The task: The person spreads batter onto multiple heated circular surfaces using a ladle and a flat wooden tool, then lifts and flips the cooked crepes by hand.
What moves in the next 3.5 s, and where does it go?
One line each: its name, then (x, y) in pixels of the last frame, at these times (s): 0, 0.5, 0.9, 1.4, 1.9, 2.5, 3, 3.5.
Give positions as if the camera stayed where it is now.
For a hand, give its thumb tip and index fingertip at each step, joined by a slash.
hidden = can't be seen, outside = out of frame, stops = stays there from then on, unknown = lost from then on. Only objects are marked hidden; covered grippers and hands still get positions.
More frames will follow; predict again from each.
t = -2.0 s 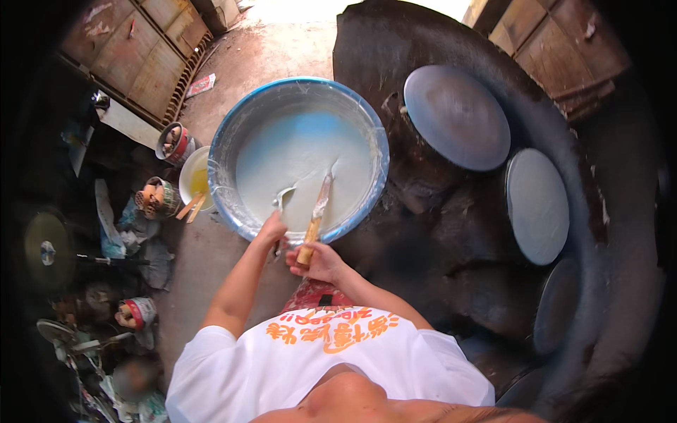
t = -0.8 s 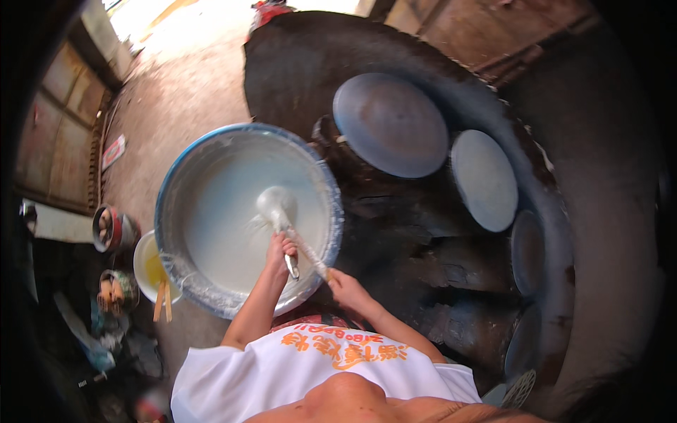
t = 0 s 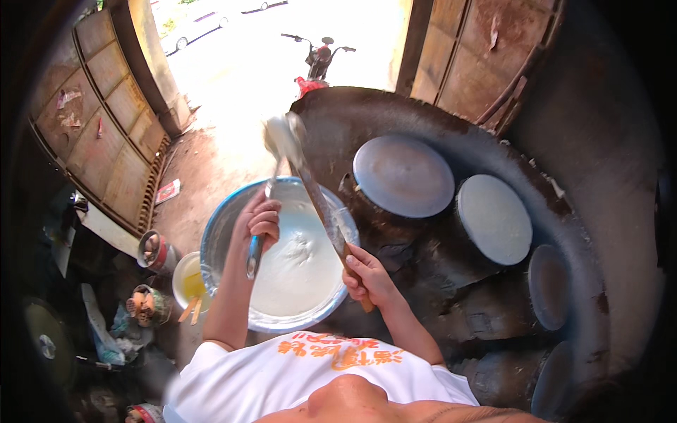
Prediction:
metal ladle: (270, 188) (295, 218) (534, 315) (569, 395) (552, 400) (569, 376) (567, 371) (571, 360)
flat wooden spreader: (328, 220) (351, 255) (508, 371) outside (532, 422) (541, 413) (552, 401) (549, 409)
left hand: (256, 190)/(253, 208) (290, 220)/(282, 225) (518, 313)/(531, 324) (568, 392)/(564, 391) (551, 400)/(554, 399) (562, 375)/(568, 379) (562, 367)/(568, 368) (566, 363)/(572, 360)
right hand: (348, 259)/(337, 246) (362, 302)/(354, 286) (483, 402)/(492, 386) outside (509, 419)/(516, 422) (520, 413)/(527, 414) (530, 407)/(537, 406) (530, 416)/(536, 414)

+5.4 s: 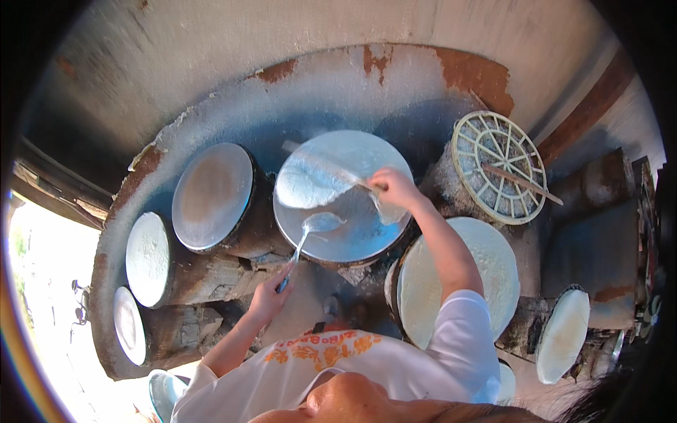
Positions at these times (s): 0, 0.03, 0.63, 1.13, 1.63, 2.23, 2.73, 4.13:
metal ladle: (300, 246) (297, 247) (271, 244) (261, 253) (195, 228) (191, 229) (239, 224) (315, 200)
flat wooden spreader: (341, 171) (328, 180) (357, 184) (356, 245) (288, 238) (320, 267) (311, 270) (387, 261)
left hand: (289, 289)/(287, 266) (289, 289)/(286, 266) (275, 279)/(270, 253) (259, 280)/(258, 251) (194, 244)/(202, 222) (190, 251)/(197, 227) (235, 252)/(244, 222) (316, 196)/(308, 200)
right hand: (379, 196)/(369, 189) (376, 196)/(365, 189) (393, 213)/(384, 200) (403, 282)/(395, 274) (279, 257)/(285, 251) (310, 300)/(321, 288) (333, 303)/(336, 291) (375, 306)/(382, 292)

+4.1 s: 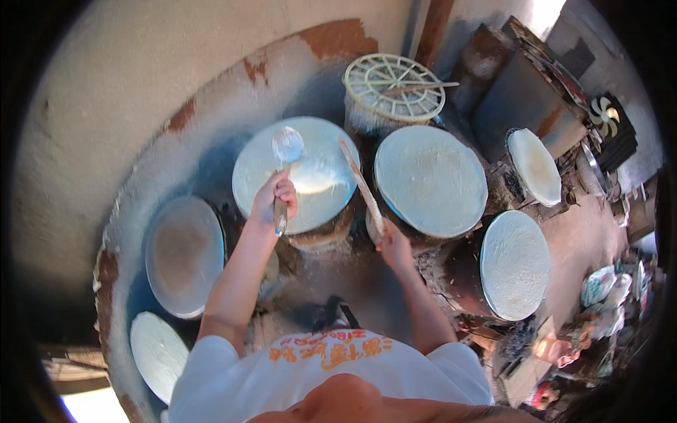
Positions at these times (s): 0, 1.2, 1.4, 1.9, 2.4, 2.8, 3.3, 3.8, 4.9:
metal ladle: (284, 174) (185, 240) (182, 236) (164, 236) (159, 261) (147, 296) (160, 309) (176, 314) (203, 305)
flat wooden spreader: (366, 194) (227, 241) (223, 240) (205, 230) (195, 239) (178, 252) (174, 251) (173, 261) (174, 268)
left hand: (283, 171)/(278, 178) (184, 248)/(184, 256) (180, 242)/(184, 240) (170, 245)/(163, 231) (167, 270)/(158, 256) (160, 306)/(147, 295) (172, 313)/(157, 305) (195, 321)/(176, 314) (231, 325)/(210, 316)
right hand: (384, 234)/(381, 221) (242, 275)/(238, 259) (244, 274)/(240, 257) (226, 259)/(217, 246) (223, 266)/(214, 257) (209, 264)/(198, 256) (205, 251)/(196, 253) (205, 248)/(196, 250) (196, 229)/(184, 236)

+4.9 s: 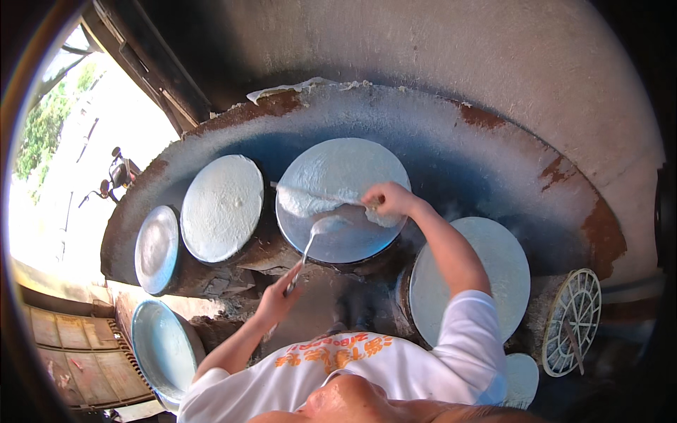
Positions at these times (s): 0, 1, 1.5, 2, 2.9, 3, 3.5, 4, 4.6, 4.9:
metal ladle: (305, 254) (285, 272) (183, 245) (92, 284) (245, 241) (268, 241) (330, 222) (305, 209) (234, 259) (124, 318)
flat wooden spreader: (326, 197) (352, 254) (288, 232) (293, 251) (397, 240) (406, 224) (406, 250) (357, 248) (345, 257) (342, 281)
left hand: (298, 294)/(296, 267) (284, 299)/(280, 273) (188, 278)/(186, 246) (98, 319)/(104, 298) (236, 284)/(243, 245) (256, 285)/(266, 246) (317, 224)/(327, 215) (308, 201)/(300, 207) (229, 258)/(223, 273) (124, 325)/(129, 340)
right hand: (380, 204)/(366, 193) (393, 278)/(382, 270) (285, 249)/(288, 246) (290, 271)/(298, 259) (397, 272)/(401, 261) (401, 256)/(403, 245) (398, 280)/(402, 269) (376, 289)/(378, 274) (346, 288)/(356, 275) (341, 314)/(348, 302)

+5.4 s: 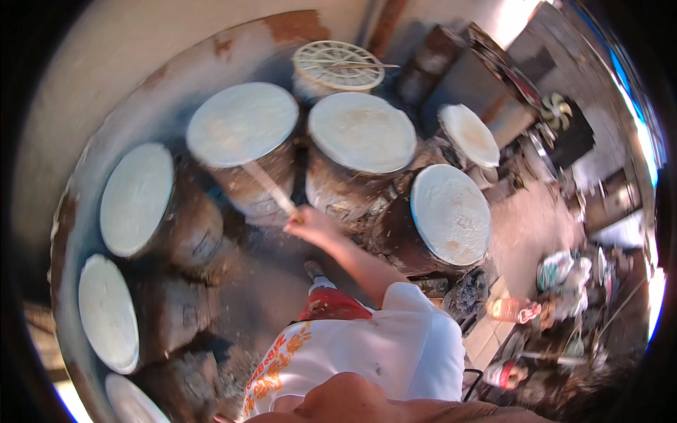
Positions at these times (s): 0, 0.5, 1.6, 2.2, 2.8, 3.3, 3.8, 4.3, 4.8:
flat wooden spreader: (270, 186) (398, 95) (468, 88) (516, 157) (514, 203) (523, 227) (521, 201) (546, 184) (530, 149)
thin round crepe: (362, 132) (360, 143) (401, 99) (480, 131) (482, 138) (482, 138) (482, 138) (482, 138) hidden
thin round crepe: (451, 214) (451, 214) (451, 214) (451, 214) (475, 196) (489, 211) (517, 210) (524, 180) (504, 126)
left hand: (196, 359)/(198, 359) (178, 187)/(178, 182) (372, 53)/(369, 55) (455, 122)/(451, 120) (430, 182)/(430, 168) (441, 170)/(436, 169) (474, 187)/(473, 185) (481, 134)/(475, 135) (470, 113)/(469, 111)
right hand: (287, 229)/(291, 222) (409, 130)/(413, 126) (452, 106)/(458, 110) (493, 164)/(494, 161) (496, 220)/(495, 211) (503, 250)/(503, 241) (506, 221)/(511, 219) (529, 202)/(536, 205) (509, 158)/(510, 158)

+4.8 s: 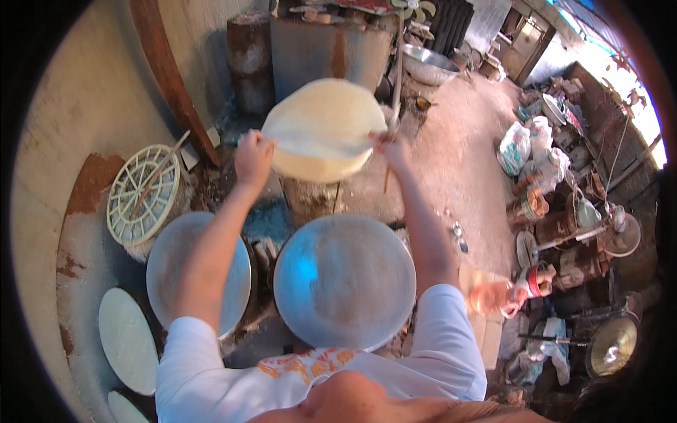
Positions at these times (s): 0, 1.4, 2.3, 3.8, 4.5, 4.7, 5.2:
flat wooden spreader: (396, 106) outside outside hidden outside hidden outside
thin round crepe: (323, 135) (249, 322) hidden hidden hidden hidden hidden
left hand: (273, 145)/(270, 145) outside outside unknown
right hand: (375, 142)/(375, 139) (348, 316)/(343, 320) outside unknown

